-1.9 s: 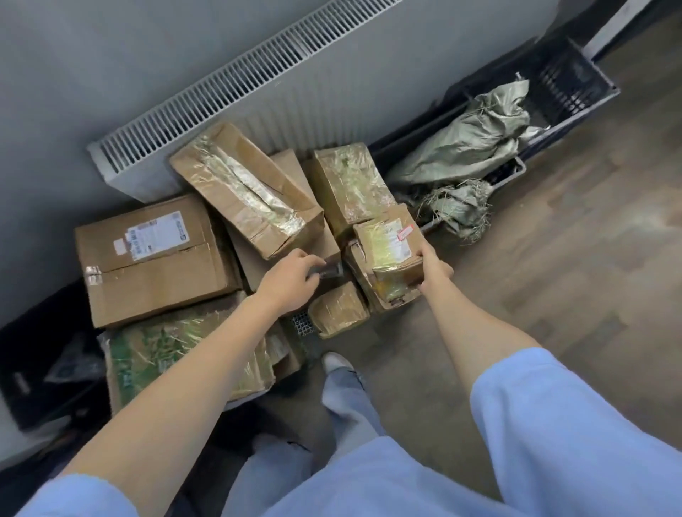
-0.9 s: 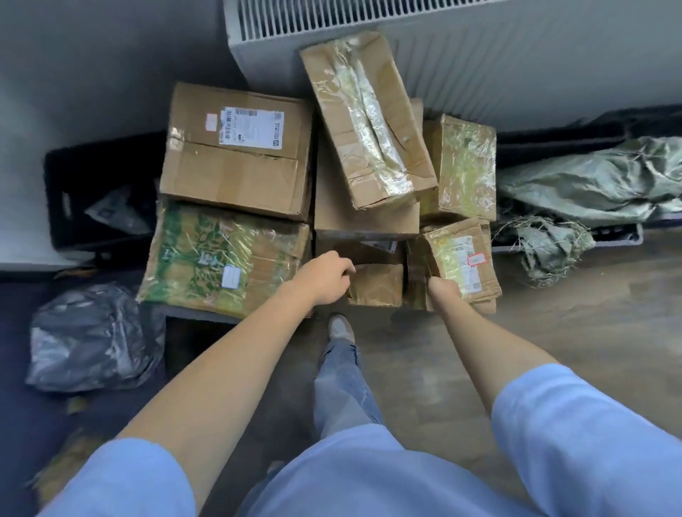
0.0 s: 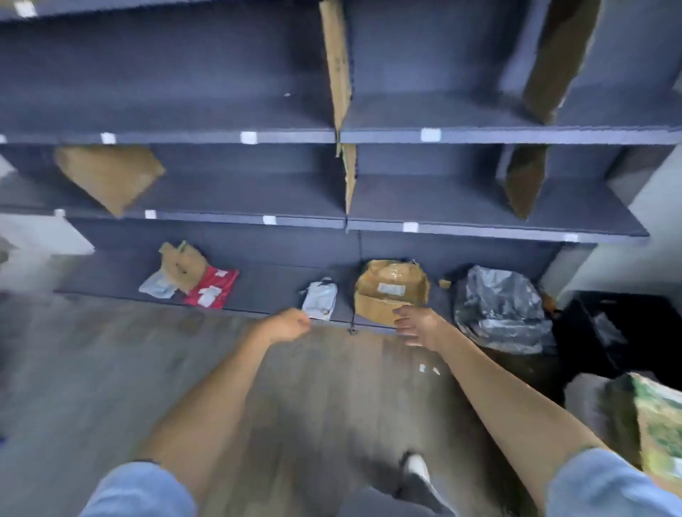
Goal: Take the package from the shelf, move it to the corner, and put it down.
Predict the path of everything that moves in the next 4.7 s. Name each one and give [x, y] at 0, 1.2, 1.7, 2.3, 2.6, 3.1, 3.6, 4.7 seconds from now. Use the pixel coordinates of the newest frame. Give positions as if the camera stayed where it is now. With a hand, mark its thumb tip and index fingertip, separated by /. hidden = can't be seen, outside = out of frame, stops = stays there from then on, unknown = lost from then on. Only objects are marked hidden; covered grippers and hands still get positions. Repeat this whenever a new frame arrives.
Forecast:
flat light grey mailer: [158, 285] [158, 285] [158, 285] [158, 275] [175, 277] [88, 307] [99, 258] [493, 438]
left hand: [305, 327]/[302, 338] [50, 298]/[66, 298] outside/[11, 301] [97, 326]/[102, 326] [121, 329]/[128, 327] [53, 310]/[57, 301] [39, 250]/[50, 248] [516, 367]/[519, 371]
right hand: [397, 310]/[390, 313] [131, 240]/[137, 248] [58, 268]/[62, 276] [139, 294]/[143, 291] [163, 300]/[159, 298] [92, 289]/[82, 290] [77, 245]/[76, 238] [499, 434]/[504, 433]

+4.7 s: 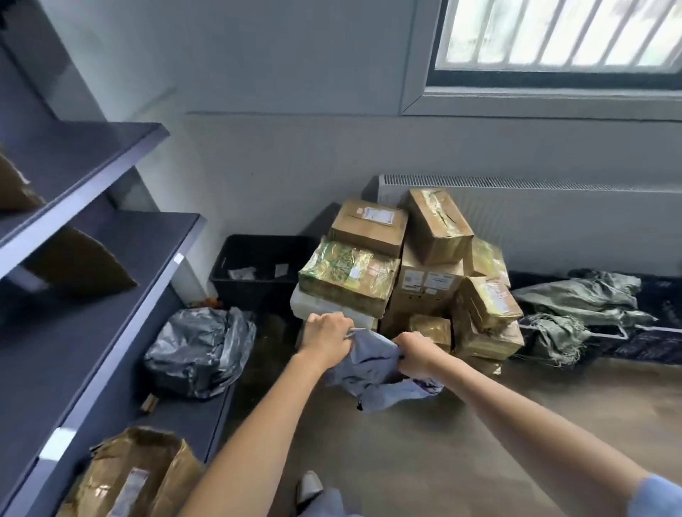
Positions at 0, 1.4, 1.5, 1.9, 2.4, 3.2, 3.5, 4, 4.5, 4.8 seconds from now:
flat light grey mailer: [375, 370] [354, 253] [354, 256] [357, 267] stops
crushed brown cardboard box: [133, 480] [133, 480] [133, 480] [133, 480] [133, 480] [137, 487] [203, 453] [274, 367] [328, 195] [366, 204]
left hand: [347, 331]/[346, 330] [315, 274]/[319, 279] [312, 277]/[317, 282] [293, 284]/[296, 288] [212, 425]/[217, 428] [176, 475]/[169, 476] [219, 438]/[221, 440] [265, 317]/[256, 317] [308, 195]/[313, 177] [345, 191]/[348, 190]
right hand: [399, 360]/[392, 357] [391, 245]/[374, 248] [395, 246]/[373, 249] [344, 261]/[337, 267] [295, 322]/[288, 329] [282, 399]/[277, 396] [273, 394]/[267, 378] [271, 301]/[269, 301] [368, 171]/[368, 169] [394, 196]/[394, 195]

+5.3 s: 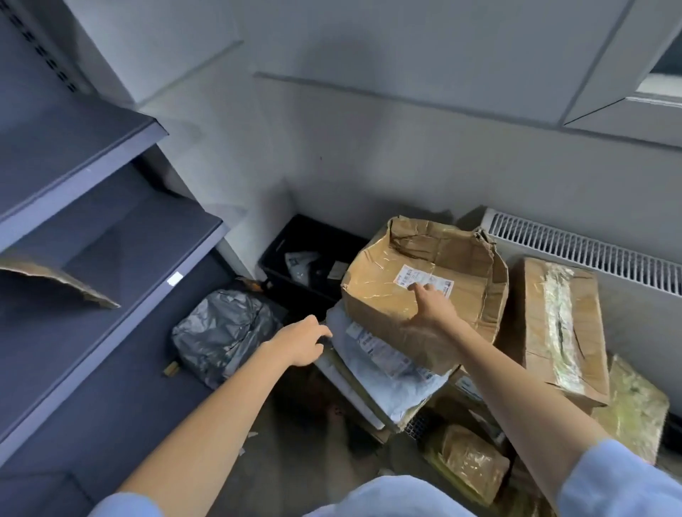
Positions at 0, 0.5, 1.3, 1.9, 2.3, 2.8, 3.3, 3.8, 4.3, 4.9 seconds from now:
crushed brown cardboard box: [424, 290] [386, 338] stops
bulky dark grey plastic package: [225, 335] [225, 335] [222, 331] [233, 356] [240, 290] [373, 203] [437, 255] [419, 263] stops
left hand: [323, 340]/[330, 331] [208, 396]/[224, 381] [243, 366]/[237, 347] [214, 379]/[218, 371] [203, 310]/[219, 294] [283, 217]/[301, 219] [306, 294]/[321, 284] [142, 401]/[164, 385] outside outside
right hand: [399, 326]/[411, 289] [298, 368]/[304, 356] [284, 396]/[279, 394] [245, 359]/[250, 343] [245, 308]/[241, 259] [370, 242]/[364, 211] [430, 290]/[431, 255] [227, 341]/[219, 330] outside outside

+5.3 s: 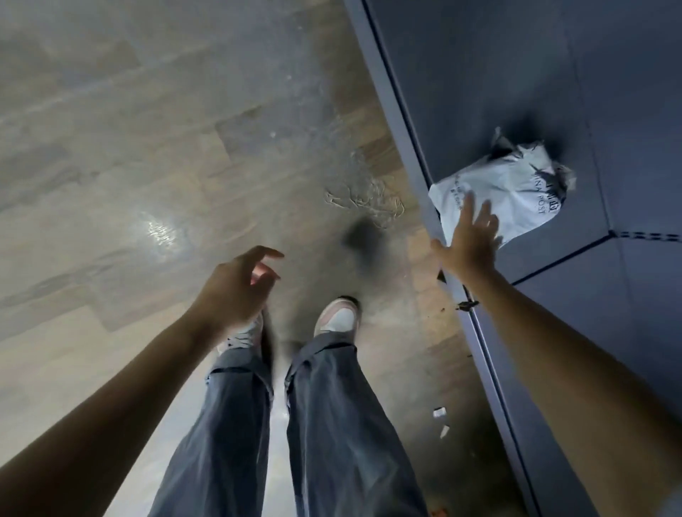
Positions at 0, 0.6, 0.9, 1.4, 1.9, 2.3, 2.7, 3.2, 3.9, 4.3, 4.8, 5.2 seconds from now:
small white mailer: [501, 197] [424, 199] [295, 316] hidden hidden hidden hidden hidden hidden hidden hidden hidden
left hand: [268, 268]/[286, 255] [244, 280]/[258, 270] unknown
right hand: [432, 241]/[469, 197] [448, 225]/[463, 205] unknown

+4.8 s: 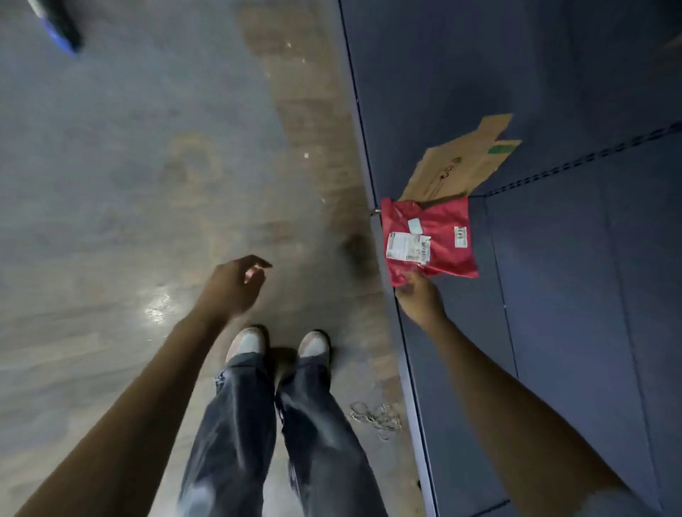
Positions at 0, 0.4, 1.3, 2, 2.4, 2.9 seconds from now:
red mailer: [428, 240] [427, 239] outside hidden hidden hidden
left hand: [257, 274]/[268, 268] [290, 262]/[298, 262] outside/[659, 492] unknown
right hand: [399, 292]/[398, 281] [381, 255]/[408, 237] outside unknown

